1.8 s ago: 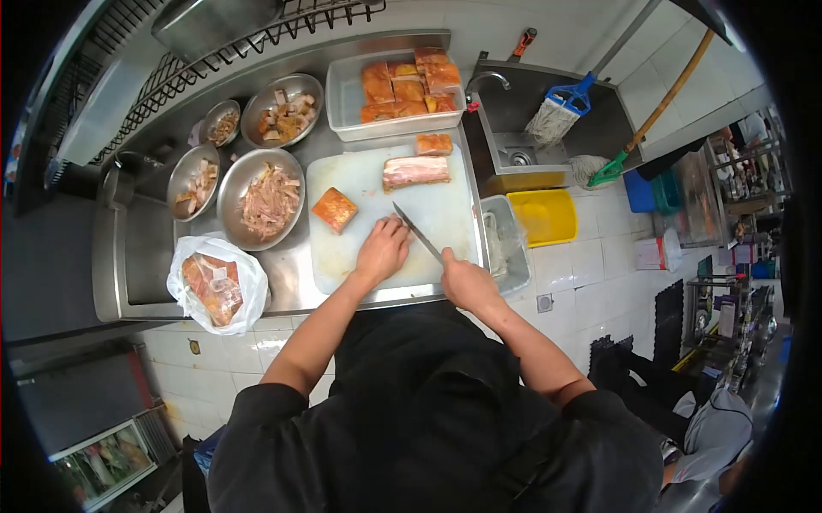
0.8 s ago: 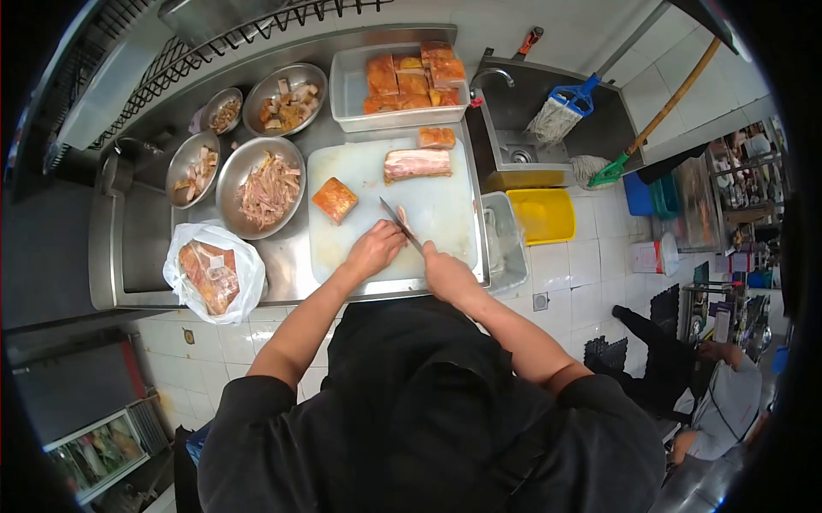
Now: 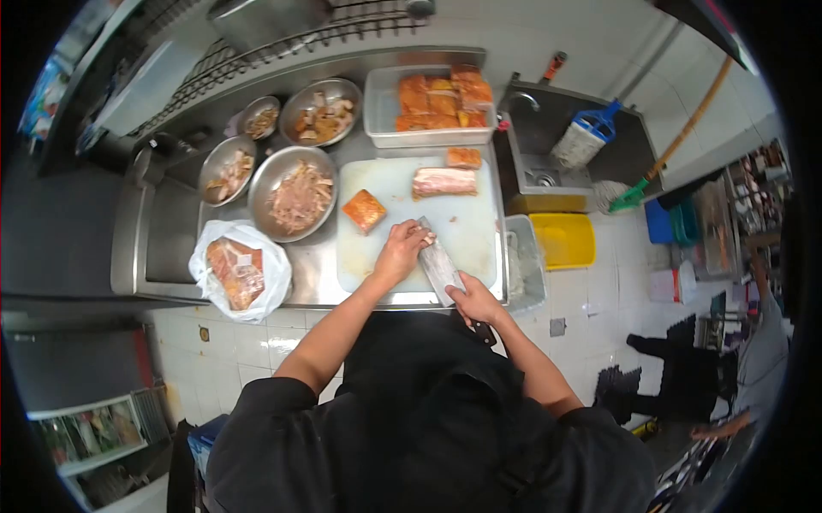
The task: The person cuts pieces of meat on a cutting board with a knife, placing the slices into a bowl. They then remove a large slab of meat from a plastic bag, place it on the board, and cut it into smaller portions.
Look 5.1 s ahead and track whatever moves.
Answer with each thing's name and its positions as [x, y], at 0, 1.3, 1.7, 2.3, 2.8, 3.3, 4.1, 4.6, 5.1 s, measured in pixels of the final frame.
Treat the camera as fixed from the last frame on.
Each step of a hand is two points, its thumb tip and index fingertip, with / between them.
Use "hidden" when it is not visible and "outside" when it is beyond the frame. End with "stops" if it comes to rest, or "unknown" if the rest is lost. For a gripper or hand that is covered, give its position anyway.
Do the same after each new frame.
large kitchen knife: [441, 271] [452, 251] [456, 251] [456, 250] [456, 250] [440, 242] [436, 262] [429, 248] [434, 263]
square pork belly chunk with orange skin: [363, 210] hidden hidden hidden outside [414, 253] stops
right hand: [447, 285]/[447, 277] [466, 274]/[472, 267] [467, 275]/[474, 268] unknown

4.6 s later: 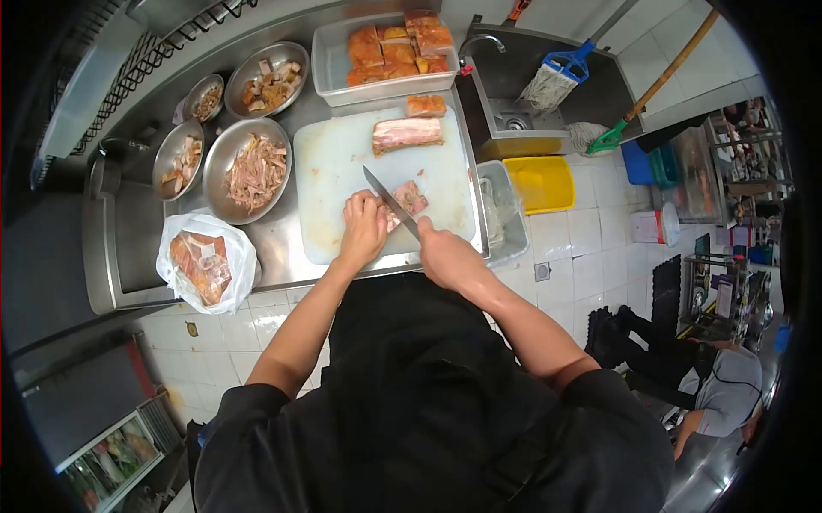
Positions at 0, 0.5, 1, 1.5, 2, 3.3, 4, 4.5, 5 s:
large kitchen knife: [397, 208] [404, 223] [399, 193] [443, 207] [439, 199] [440, 198] [442, 201] [447, 191] [438, 197]
square pork belly chunk with orange skin: [384, 215] [384, 217] [383, 220] [294, 83] hidden hidden [433, 63] [439, 57] [439, 57]
thin pink and white meat slice: hidden hidden hidden [405, 202] [405, 202] [405, 202] [405, 202] [405, 202] [359, 199]
left hand: [381, 207]/[379, 199] [381, 207]/[378, 198] [393, 228]/[371, 197] [236, 74]/[299, 17] unknown
right hand: [431, 246]/[429, 230] [433, 252]/[430, 242] [417, 225]/[420, 210] [456, 235]/[461, 225] [452, 228]/[459, 219] [455, 232]/[461, 225] [453, 235]/[463, 230] [462, 230]/[468, 223] [463, 227]/[468, 220]

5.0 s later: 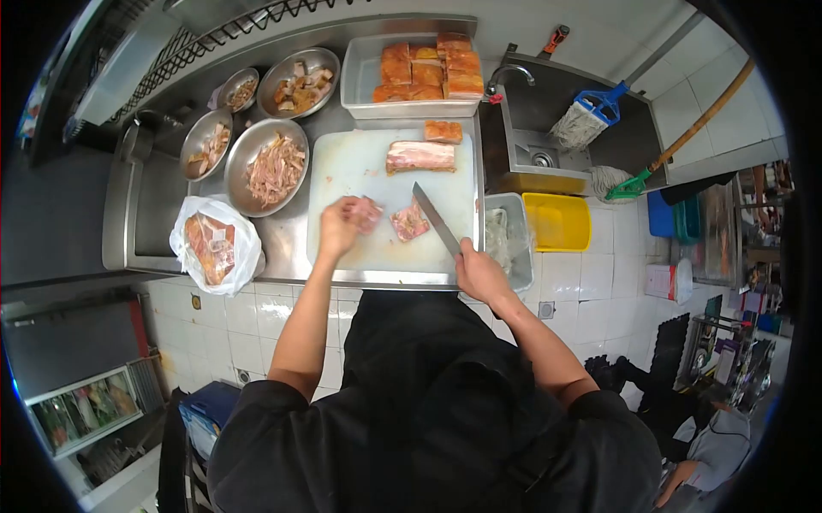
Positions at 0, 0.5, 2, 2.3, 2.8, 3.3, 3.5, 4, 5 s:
large kitchen knife: [439, 223] [421, 214] [406, 197] [405, 198] [401, 207] [399, 198] [398, 210] [391, 211] [386, 224]
thin pink and brown meat slice: [410, 223] [406, 222] [394, 234] [389, 236] [390, 237] [387, 235] [384, 230] [381, 234] hidden
thin pink and white meat slice: [365, 213] [341, 209] stops
left hand: [369, 214]/[364, 200] [410, 231]/[410, 213] [404, 243]/[403, 226] [397, 241]/[400, 226] [396, 234]/[402, 224] [392, 234]/[397, 227] [391, 233]/[396, 226] [384, 231]/[392, 227] [343, 209]/[339, 197]
right hand: [459, 257]/[465, 251] [444, 253]/[448, 245] [419, 229]/[424, 215] [409, 231]/[423, 209] [416, 241]/[425, 212] [406, 242]/[424, 212] [402, 245]/[418, 218] [409, 252]/[412, 242] [399, 256]/[411, 240]

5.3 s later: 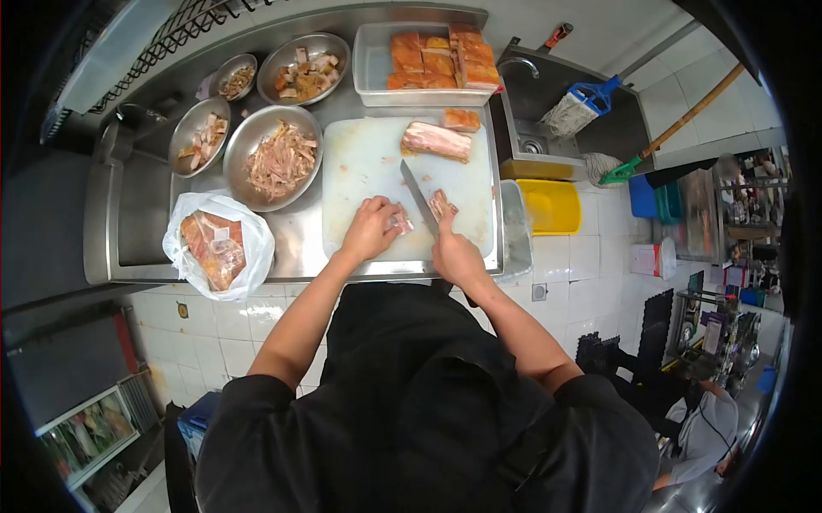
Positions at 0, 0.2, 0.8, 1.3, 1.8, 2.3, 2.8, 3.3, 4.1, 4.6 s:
large kitchen knife: [423, 201] [411, 211] [425, 187] [434, 203] [412, 219] [417, 215] [416, 217] [418, 221] [405, 212] [396, 206]
left hand: [394, 226]/[398, 209] [397, 227]/[402, 212] [406, 223]/[403, 210] [382, 189]/[379, 186] [245, 91]/[242, 87] [242, 93]/[238, 89] [248, 92]/[247, 92] [427, 117]/[428, 110] [395, 223]/[397, 215] [395, 225]/[397, 215]
right hand: [438, 242]/[446, 223] [434, 250]/[436, 235] [436, 218]/[442, 201] [445, 235]/[452, 207] [430, 248]/[437, 237] [434, 244]/[440, 232] [435, 245]/[439, 232] [438, 250]/[443, 241] [431, 248]/[432, 236] [421, 239]/[422, 233]

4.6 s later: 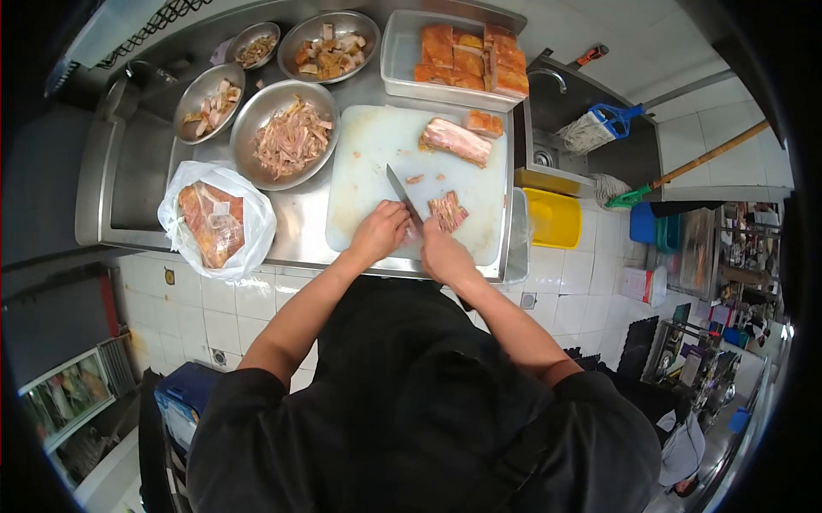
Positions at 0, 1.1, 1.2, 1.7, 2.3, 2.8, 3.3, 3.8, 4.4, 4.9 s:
large kitchen knife: [407, 203] [409, 196] [414, 196] [410, 214] [403, 204] [470, 204] [467, 250] [422, 226] [403, 212] [400, 201]
thin pink and white meat slice: [407, 231] [404, 234] [404, 234] [407, 236] [404, 238] [427, 234] [406, 228] [405, 234] [400, 233] [399, 232]
left hand: [403, 221]/[407, 211] [397, 223]/[405, 215] [396, 222]/[403, 215] [401, 234]/[404, 223] [400, 232]/[403, 221] [423, 234]/[424, 224] [521, 231]/[521, 224] [394, 222]/[396, 217] stops
right hand: [429, 239]/[430, 233] [421, 221]/[427, 210] [429, 224]/[435, 214] [430, 255]/[434, 244] [416, 250]/[422, 238] [475, 240]/[482, 230] [471, 269]/[477, 261] [441, 263]/[445, 250] [419, 247]/[425, 240] [407, 228]/[419, 222]

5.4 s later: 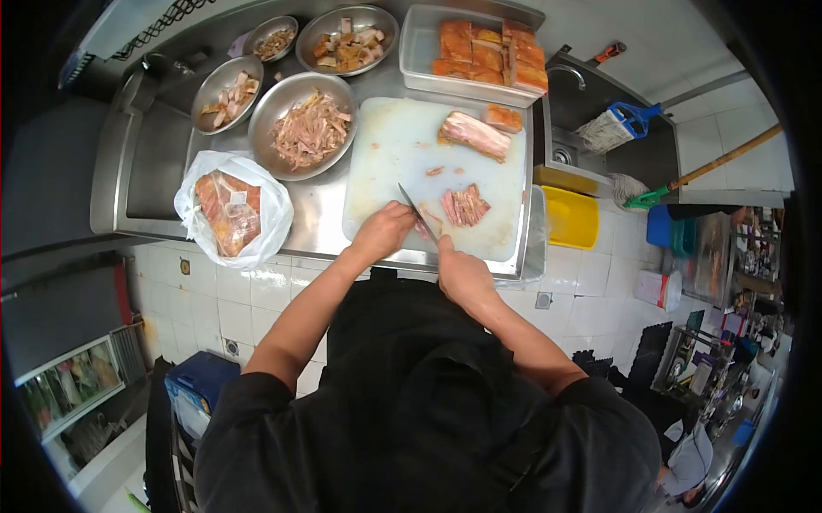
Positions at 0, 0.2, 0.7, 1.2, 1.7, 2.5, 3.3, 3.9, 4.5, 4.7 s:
large kitchen knife: [421, 217] [412, 198] [426, 188] [478, 214] [522, 252] [519, 237] [437, 218] [433, 206] [512, 241] [513, 229]
bunch of thin meat strips: [465, 205] [465, 205] [465, 205] [465, 205] [482, 212] [471, 206] [415, 177] [313, 112] hidden hidden
left hand: [405, 224]/[412, 220] [406, 222]/[414, 219] [408, 221]/[413, 214] [418, 229]/[424, 221] [459, 233]/[463, 226] [456, 195]/[460, 184] [423, 170]/[413, 155] [354, 83]/[346, 72] [438, 183]/[440, 176] [398, 147]/[399, 143]
right hand: [448, 259]/[448, 249] [436, 233]/[436, 222] [442, 216]/[447, 201] [487, 239]/[493, 230] [527, 277]/[529, 270] [523, 261]/[519, 257] [436, 233]/[442, 229] [441, 240]/[453, 239] [511, 268]/[515, 269] [518, 260]/[522, 257]

